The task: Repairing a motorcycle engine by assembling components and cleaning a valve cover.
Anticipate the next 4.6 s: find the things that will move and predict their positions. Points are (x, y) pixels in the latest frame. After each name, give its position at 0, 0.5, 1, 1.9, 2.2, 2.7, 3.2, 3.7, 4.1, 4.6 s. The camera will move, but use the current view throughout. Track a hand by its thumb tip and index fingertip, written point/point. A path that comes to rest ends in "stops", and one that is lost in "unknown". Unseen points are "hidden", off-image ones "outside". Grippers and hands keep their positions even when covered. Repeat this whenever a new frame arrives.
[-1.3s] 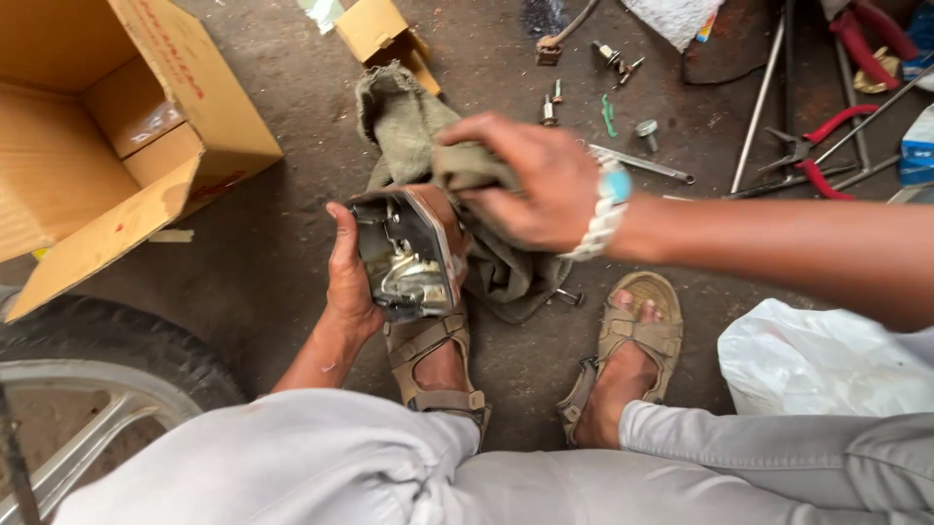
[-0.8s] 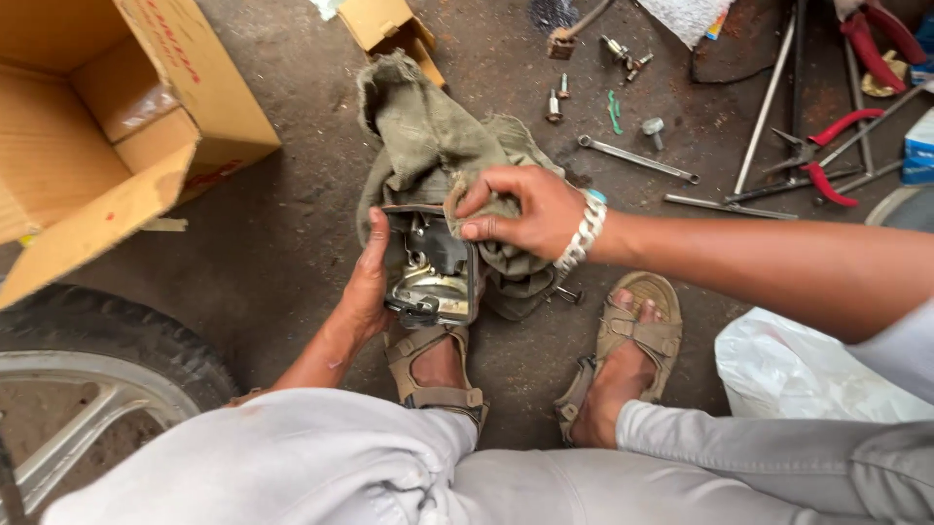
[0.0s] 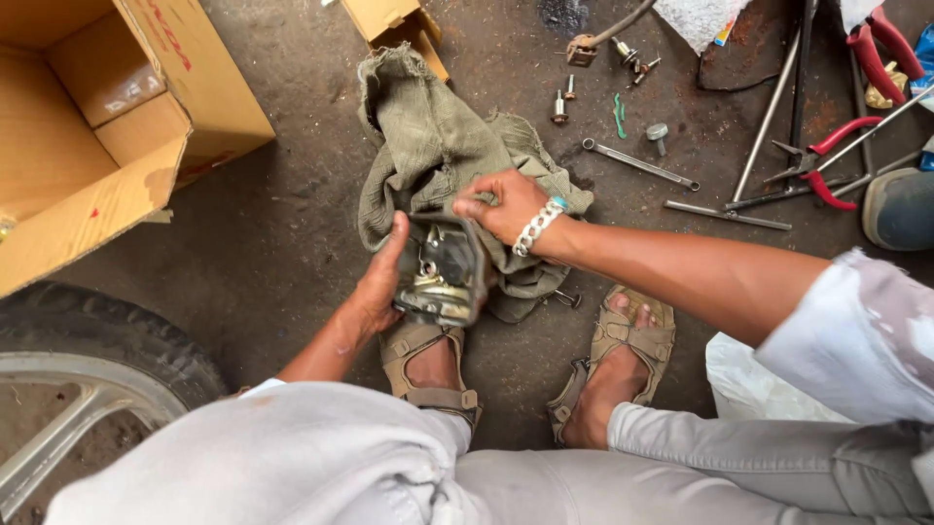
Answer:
metal valve cover: (438, 270) (438, 275) (440, 268) (440, 254) (437, 250) (424, 246) (411, 229) (401, 195) (380, 186) (302, 166)
olive green cloth rag: (455, 153) (461, 157) (460, 156) (470, 165) (472, 168) (451, 162) (481, 173) (487, 184) (485, 189) (473, 206)
left hand: (399, 212)/(448, 229) (394, 210)/(443, 226) (395, 213)/(443, 225) (438, 237)/(419, 196) (423, 218)/(405, 201) (375, 181)/(400, 200) (321, 184)/(375, 170) (344, 179)/(344, 159) (312, 167)/(310, 156) (212, 162)/(221, 153)
right hand: (457, 210)/(457, 202) (482, 248)/(477, 222) (458, 203)/(464, 196) (504, 237)/(501, 224) (522, 226)/(510, 210) (543, 221)/(517, 171) (563, 197)/(536, 175) (535, 233)/(540, 192) (525, 223)/(555, 174) (451, 179)/(480, 148)

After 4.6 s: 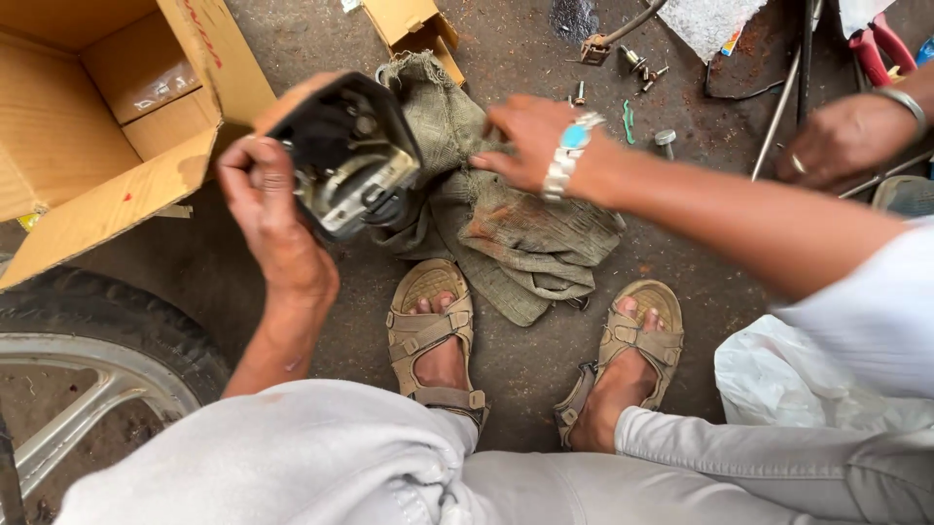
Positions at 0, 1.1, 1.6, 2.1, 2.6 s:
metal valve cover: (341, 156) (392, 145) (407, 164) (405, 148) (410, 153)
olive green cloth rag: (496, 204) (528, 169) (529, 166) (534, 172) (533, 163)
left hand: (261, 147)/(266, 141) (351, 153)/(336, 137) (346, 145)/(345, 127) (346, 145)/(341, 129) (358, 148)/(355, 138)
right hand: (477, 176)/(505, 149) (401, 195)/(404, 184) (437, 147)/(435, 152) (408, 210)/(406, 200) (425, 225)/(410, 217)

